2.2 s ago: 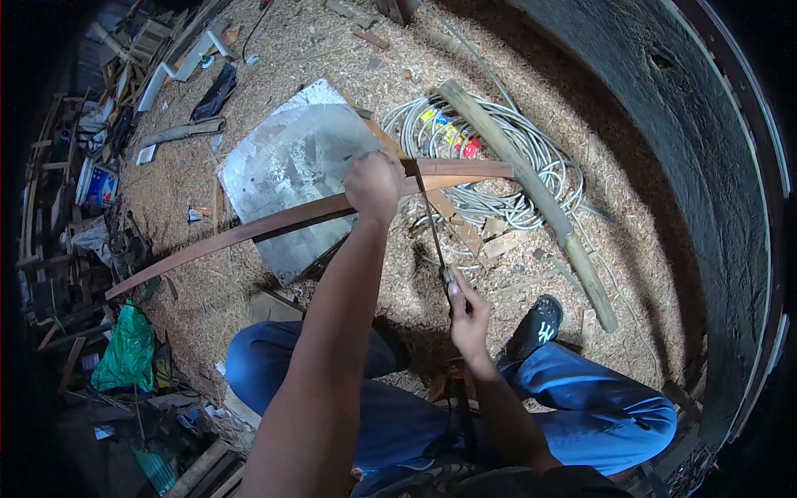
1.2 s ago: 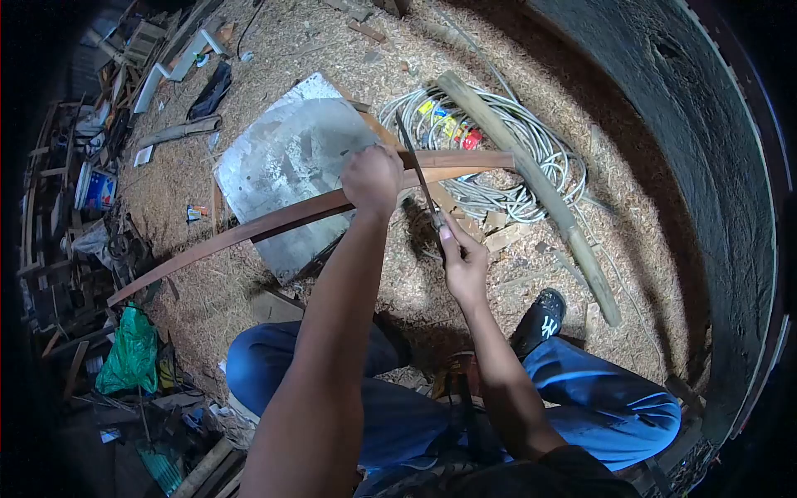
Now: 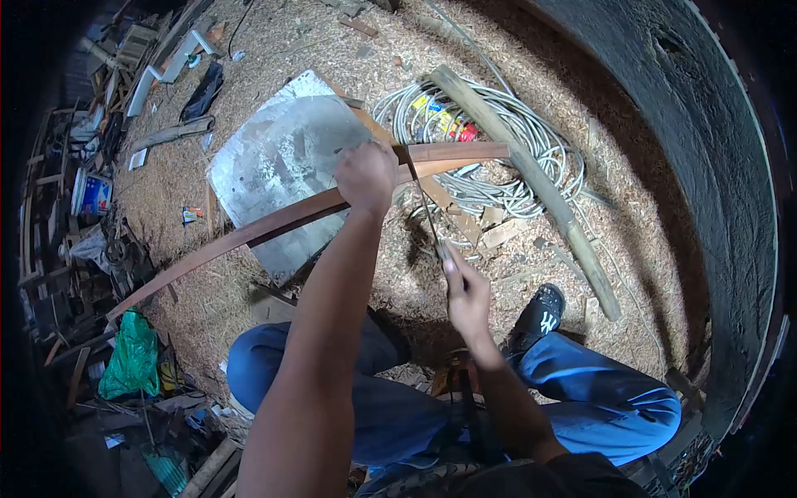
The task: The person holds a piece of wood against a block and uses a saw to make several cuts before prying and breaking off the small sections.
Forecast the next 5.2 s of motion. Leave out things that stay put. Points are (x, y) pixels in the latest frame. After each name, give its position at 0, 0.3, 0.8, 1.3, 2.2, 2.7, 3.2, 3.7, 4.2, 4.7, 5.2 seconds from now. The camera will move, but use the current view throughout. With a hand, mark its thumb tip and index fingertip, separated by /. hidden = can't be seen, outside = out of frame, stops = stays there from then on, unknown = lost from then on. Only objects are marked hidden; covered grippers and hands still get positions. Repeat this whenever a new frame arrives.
hand saw with dark handle: (428, 214) (433, 225) (435, 226) (421, 193) (420, 184) (423, 192) (428, 208) (428, 207) (437, 228) (436, 227) (430, 214)
right hand: (448, 260)/(449, 237) (452, 272)/(451, 251) (456, 277)/(457, 255) (444, 238)/(441, 219) (442, 231)/(441, 208) (444, 237)/(441, 219) (450, 253)/(448, 231) (450, 252)/(448, 229) (455, 268)/(454, 245) (458, 274)/(456, 257) (451, 256)/(449, 237)

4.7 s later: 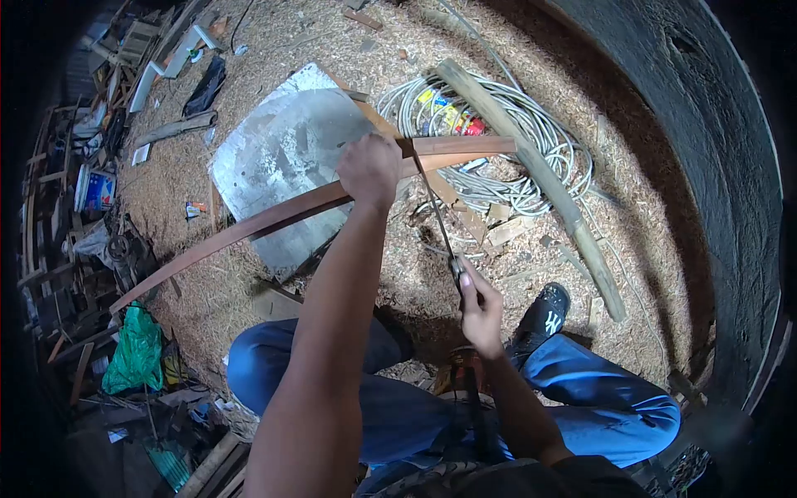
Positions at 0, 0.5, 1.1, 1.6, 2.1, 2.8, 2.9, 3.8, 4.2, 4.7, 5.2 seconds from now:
hand saw with dark handle: (441, 224) (435, 211) (422, 175) (430, 194) (436, 210) (428, 190) (426, 183) (421, 173) (421, 173) (422, 173) (426, 186)
right hand: (463, 273)/(461, 256) (456, 255)/(454, 235) (445, 214)/(443, 195) (451, 237)/(449, 218) (458, 255)/(456, 234) (455, 235)/(452, 218) (451, 226)/(449, 208) (447, 215)/(446, 195) (445, 212)/(444, 194) (446, 213)/(445, 194) (448, 221)/(448, 202)

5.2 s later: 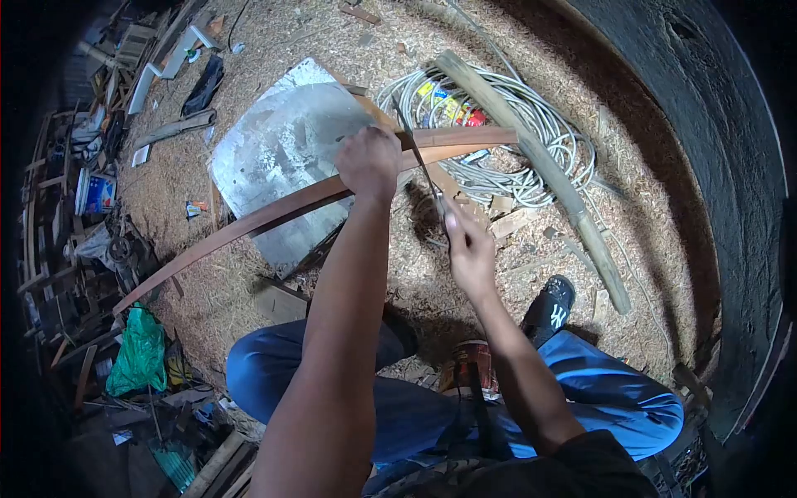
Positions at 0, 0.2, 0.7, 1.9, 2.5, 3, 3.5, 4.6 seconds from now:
long reddish wooden strip with notched end: (309, 194) (309, 195) (308, 194) (308, 194) (308, 195) (274, 214) (225, 235) (210, 262)
hand saw with dark handle: (427, 178) (439, 214) (438, 207) (442, 220) (484, 210) (493, 197) (608, 159) (555, 194)
left hand: (381, 124)/(378, 144) (378, 126)/(376, 146) (380, 125)/(378, 145) (378, 123)/(375, 143) (379, 123)/(375, 143) (385, 179)/(376, 148) (313, 137)/(322, 93) (271, 127)/(288, 130)
right hand: (450, 213)/(450, 194) (464, 263)/(462, 242) (464, 251)/(460, 230) (460, 262)/(459, 240) (532, 259)/(530, 220) (554, 225)/(544, 205) (706, 260)/(694, 200) (680, 323)/(690, 267)

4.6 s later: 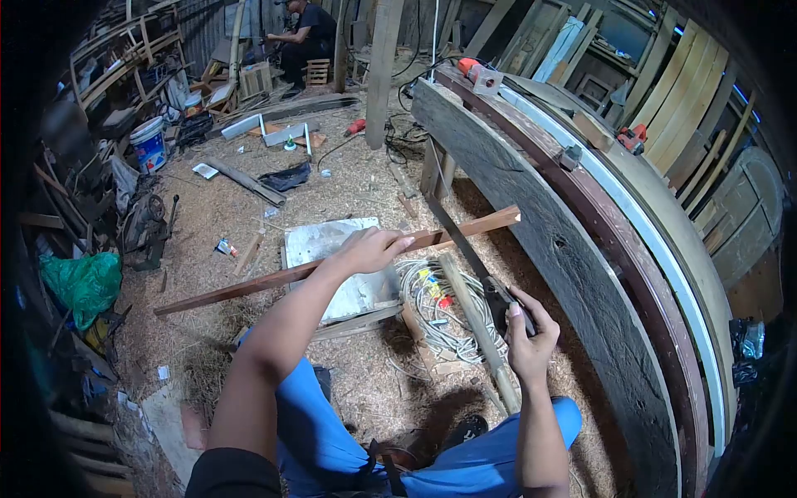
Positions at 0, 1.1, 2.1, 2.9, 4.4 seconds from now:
left hand: (410, 237)/(399, 243) (408, 230)/(392, 245) (410, 231)/(388, 234) (410, 229)/(392, 223) (413, 247)/(399, 229)

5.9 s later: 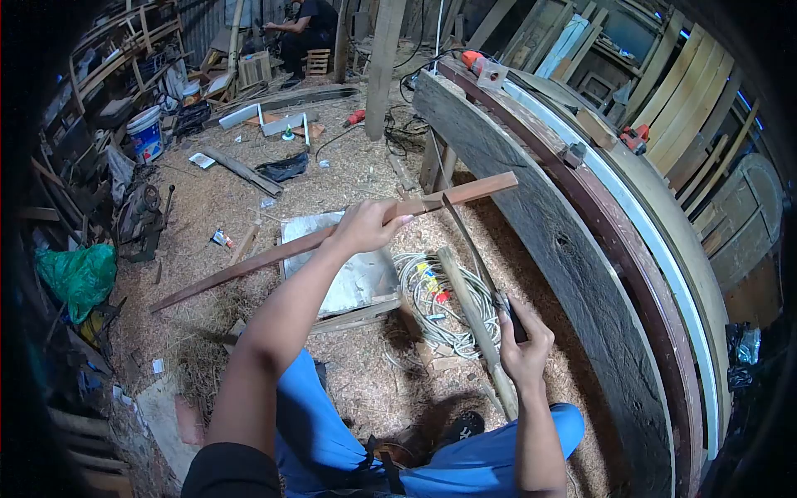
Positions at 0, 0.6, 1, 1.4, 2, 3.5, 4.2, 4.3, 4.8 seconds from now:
long reddish wooden strip with notched end: (324, 235) (326, 234) (328, 244) (330, 249) (335, 257) (316, 297) (329, 292) stops
hand saw with dark handle: (482, 263) (484, 265) (481, 261) (477, 266) (462, 271) (409, 325) (415, 329) (416, 331) (413, 336)
left hand: (407, 216)/(394, 211) (408, 216)/(396, 211) (414, 227)/(404, 213) (415, 233)/(406, 220) (419, 241)/(410, 227) (391, 295)/(388, 281) (401, 273)/(390, 279) stops
right hand: (508, 314)/(512, 292) (510, 315)/(515, 295) (503, 311)/(509, 291) (501, 312)/(508, 292) (481, 316)/(486, 300) (417, 354)/(421, 344) (417, 363)/(423, 348) (417, 364)/(423, 349) (412, 368)/(421, 352)

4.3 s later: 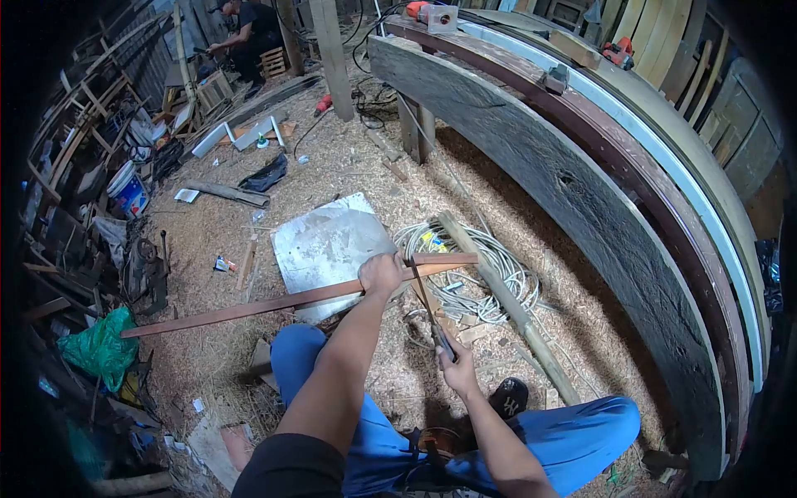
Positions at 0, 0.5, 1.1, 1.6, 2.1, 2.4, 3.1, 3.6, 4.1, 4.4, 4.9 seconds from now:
hand saw with dark handle: (430, 311) (427, 317) (428, 313) (431, 310) (434, 311) (434, 310) (432, 312) (431, 318) (432, 319) (432, 317) (433, 327)
right hand: (438, 346)/(441, 328) (433, 352)/(440, 333) (438, 347)/(441, 334) (440, 343)/(443, 330) (443, 349)/(450, 329) (440, 352)/(454, 342) (443, 349)/(440, 367) (446, 352)/(440, 369) (451, 353)/(444, 372) (448, 349)/(437, 368) (446, 360)/(437, 379)

